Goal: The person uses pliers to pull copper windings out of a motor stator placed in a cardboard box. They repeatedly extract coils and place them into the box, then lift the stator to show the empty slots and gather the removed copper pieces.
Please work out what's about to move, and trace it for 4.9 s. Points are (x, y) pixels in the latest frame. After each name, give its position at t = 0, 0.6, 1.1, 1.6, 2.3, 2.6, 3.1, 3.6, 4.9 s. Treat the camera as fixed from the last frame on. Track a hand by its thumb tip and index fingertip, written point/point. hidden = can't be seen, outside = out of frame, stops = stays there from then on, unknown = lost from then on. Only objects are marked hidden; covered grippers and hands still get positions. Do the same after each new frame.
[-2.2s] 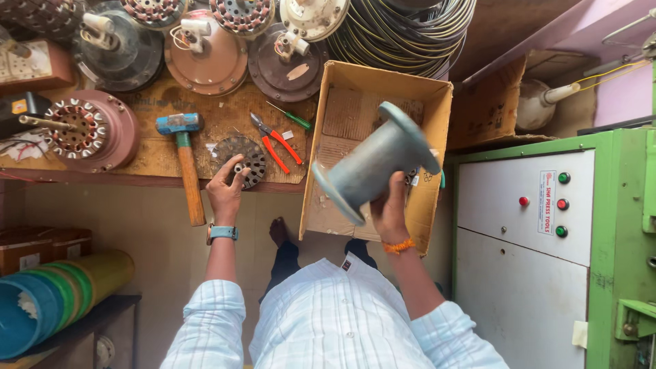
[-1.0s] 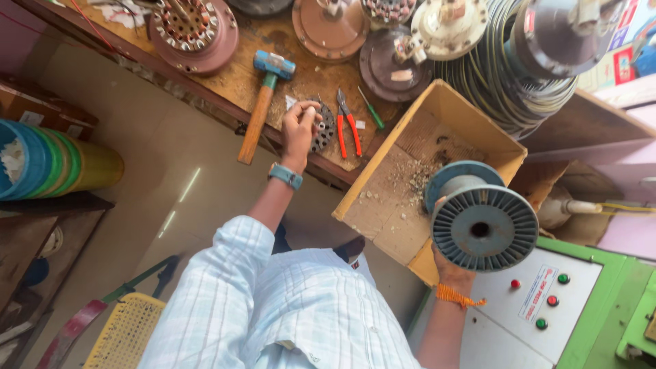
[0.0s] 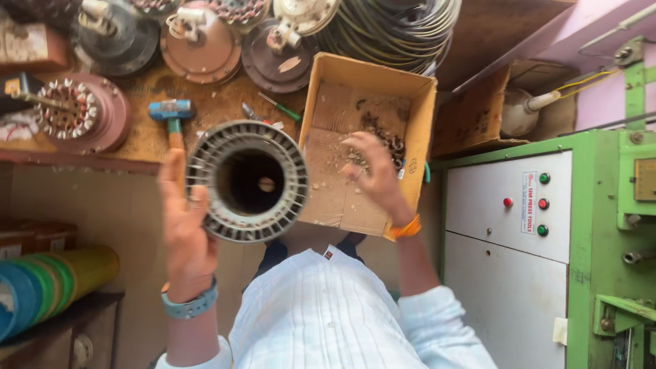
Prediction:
grey-blue flanged spool: (247, 181) (161, 203) (113, 168) (107, 166) (106, 164) (113, 149) (103, 126) (155, 116) (353, 89)
bunch of dark copper coil pieces: (387, 144) (387, 144) (374, 166) (374, 166) (374, 155) (368, 158) (370, 153) (392, 158) (376, 206)
left hand: (204, 184)/(177, 146) (101, 221)/(72, 197) (66, 201)/(35, 186) (62, 199)/(27, 187) (59, 198)/(25, 185) (58, 177)/(28, 162) (45, 156)/(13, 137) (99, 146)/(68, 123) (331, 78)/(314, 59)
right hand: (344, 169)/(348, 143) (370, 122)/(366, 115) (372, 192)/(362, 145) (378, 188)/(352, 155) (375, 172)/(362, 139) (349, 174)/(359, 140) (357, 152)/(363, 139) (402, 144)/(400, 139) (391, 193)/(378, 190)

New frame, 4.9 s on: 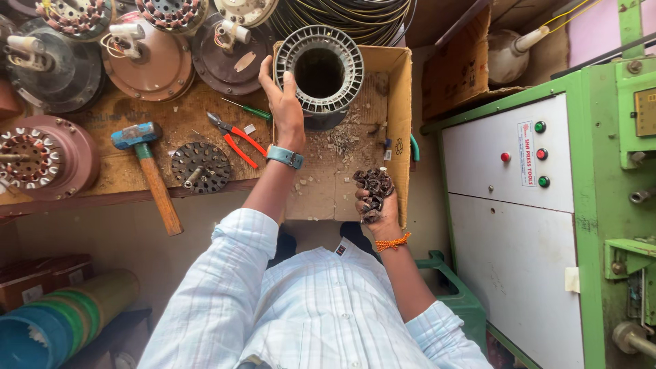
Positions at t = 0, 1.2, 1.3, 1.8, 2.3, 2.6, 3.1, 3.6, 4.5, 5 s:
bunch of dark copper coil pieces: (373, 191) (373, 184) (371, 184) (365, 197) (364, 194) (363, 191) (353, 191) (347, 190) (352, 185) (345, 181)
left hand: (288, 71)/(267, 54) (366, 90)/(376, 73) (366, 87)/(375, 69) (379, 137)/(381, 120) (371, 124)/(374, 119) (344, 134)/(354, 124) (352, 153)/(349, 153) (338, 135)/(340, 136) (343, 165)/(352, 160) (333, 160)/(341, 156)
right hand: (385, 175)/(371, 175) (388, 168)/(368, 167) (387, 168)/(368, 166) (379, 179)/(365, 178) (379, 178)/(358, 177) (378, 173)/(356, 173) (360, 169)/(344, 176) (355, 167)/(340, 173) (369, 159)/(353, 166) (352, 159)/(340, 163)

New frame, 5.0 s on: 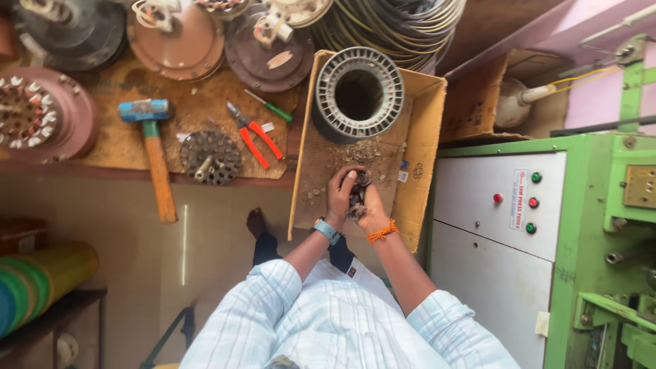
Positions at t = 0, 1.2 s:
bunch of dark copper coil pieces: (358, 194) (344, 181)
left hand: (355, 172)/(363, 169) (330, 160)/(352, 160)
right hand: (365, 173)/(352, 175) (395, 182)/(381, 172)

